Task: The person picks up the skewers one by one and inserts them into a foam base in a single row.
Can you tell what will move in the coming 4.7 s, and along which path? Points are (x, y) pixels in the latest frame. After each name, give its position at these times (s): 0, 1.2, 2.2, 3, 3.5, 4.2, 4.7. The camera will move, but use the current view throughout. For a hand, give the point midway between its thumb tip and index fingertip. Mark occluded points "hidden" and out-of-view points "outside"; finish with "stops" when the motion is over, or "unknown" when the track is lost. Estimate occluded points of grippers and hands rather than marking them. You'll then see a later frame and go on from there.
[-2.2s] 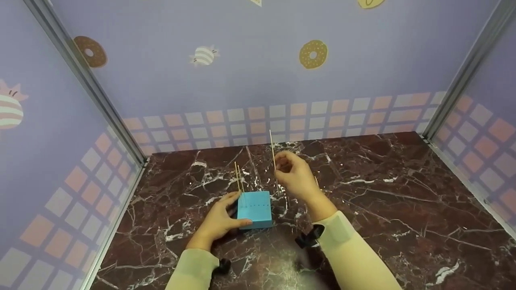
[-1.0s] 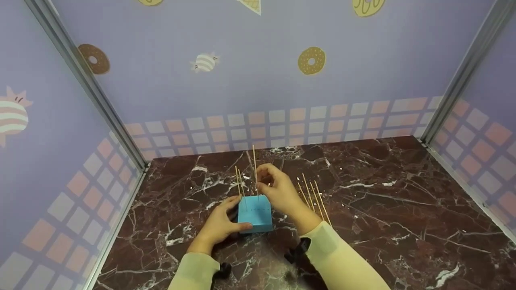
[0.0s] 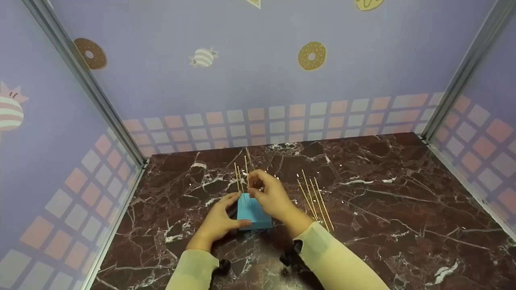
right hand: (245, 184) (246, 190) (244, 191) (284, 185) (310, 172) (314, 180) (315, 187)

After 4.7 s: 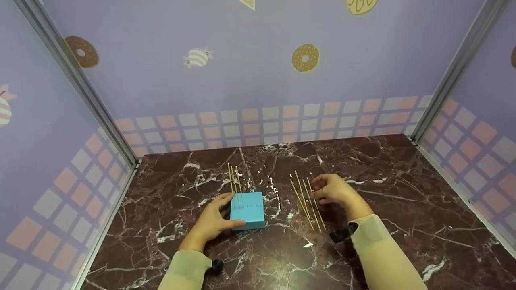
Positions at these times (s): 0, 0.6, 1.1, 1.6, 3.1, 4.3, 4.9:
thin wooden skewer: (316, 204) (317, 203) (322, 206) (324, 206) (317, 180) (296, 179) (276, 181)
right hand: (308, 187) (312, 195) (313, 197) (319, 198) (311, 178) (296, 172) (276, 169)

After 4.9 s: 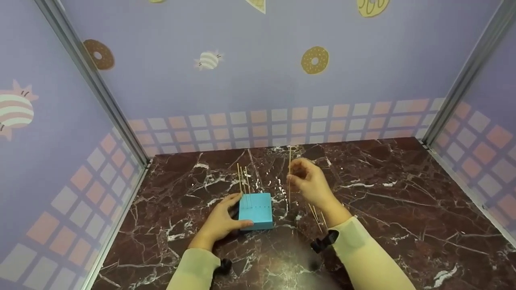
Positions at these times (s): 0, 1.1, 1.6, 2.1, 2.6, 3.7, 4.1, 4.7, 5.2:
thin wooden skewer: (289, 179) (269, 178) (261, 178) (256, 181) (256, 181) (252, 186) stops
right hand: (285, 170) (264, 169) (257, 176) (251, 180) (251, 180) (250, 188) stops

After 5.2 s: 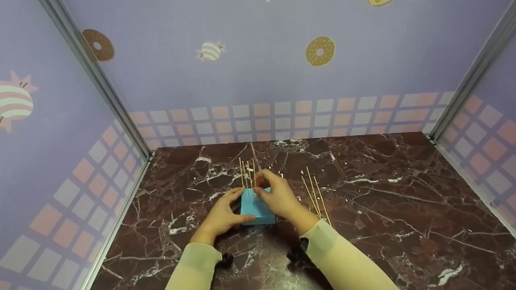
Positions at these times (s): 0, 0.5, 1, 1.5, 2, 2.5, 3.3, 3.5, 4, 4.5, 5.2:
thin wooden skewer: (322, 201) (322, 201) (322, 201) (322, 201) (322, 201) (324, 203) (325, 203) (325, 203) (325, 204) (328, 202) (321, 185)
right hand: (251, 183) (271, 175) (294, 173) (312, 179) (314, 184) (316, 190) (319, 194) (321, 194) (322, 195) (325, 192) (315, 176)

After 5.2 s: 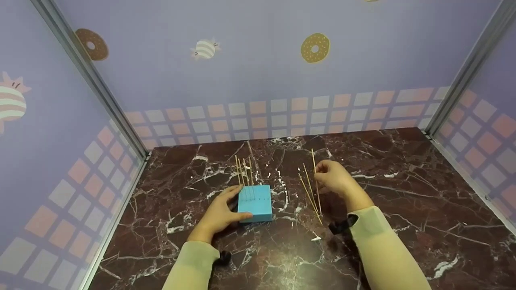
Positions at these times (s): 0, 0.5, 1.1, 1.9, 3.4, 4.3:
thin wooden skewer: (316, 181) (308, 173) (288, 167) (271, 162) (259, 170) (257, 172)
right hand: (312, 173) (304, 165) (284, 158) (267, 155) (255, 165) (253, 167)

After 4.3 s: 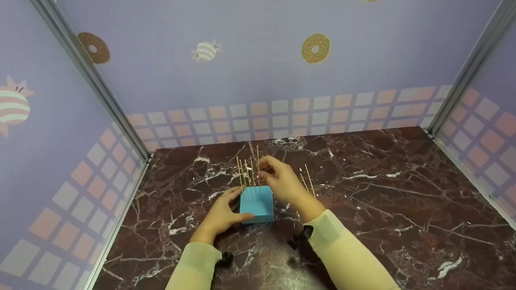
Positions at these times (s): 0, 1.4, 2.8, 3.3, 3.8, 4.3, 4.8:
right hand: (254, 168) (254, 176) (255, 179) stops

